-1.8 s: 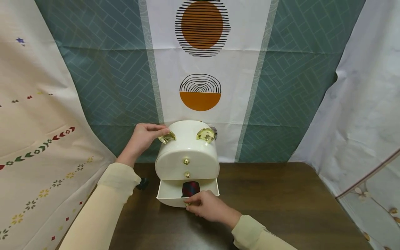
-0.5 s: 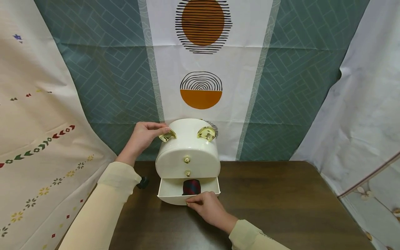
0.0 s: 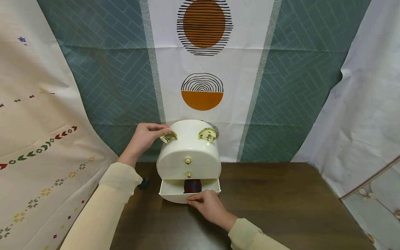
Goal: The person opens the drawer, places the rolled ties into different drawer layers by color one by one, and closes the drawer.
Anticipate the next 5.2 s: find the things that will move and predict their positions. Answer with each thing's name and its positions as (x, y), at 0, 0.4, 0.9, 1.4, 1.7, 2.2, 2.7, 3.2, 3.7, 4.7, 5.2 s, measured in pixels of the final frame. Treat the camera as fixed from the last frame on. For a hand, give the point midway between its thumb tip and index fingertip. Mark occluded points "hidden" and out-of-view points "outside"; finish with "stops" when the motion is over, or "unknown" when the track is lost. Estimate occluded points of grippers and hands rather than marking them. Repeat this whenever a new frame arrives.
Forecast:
right hand: (185, 202) (185, 199) (185, 198) (185, 198) (185, 197) (186, 196) (186, 194) (186, 194) (186, 192) (185, 192) (183, 192)

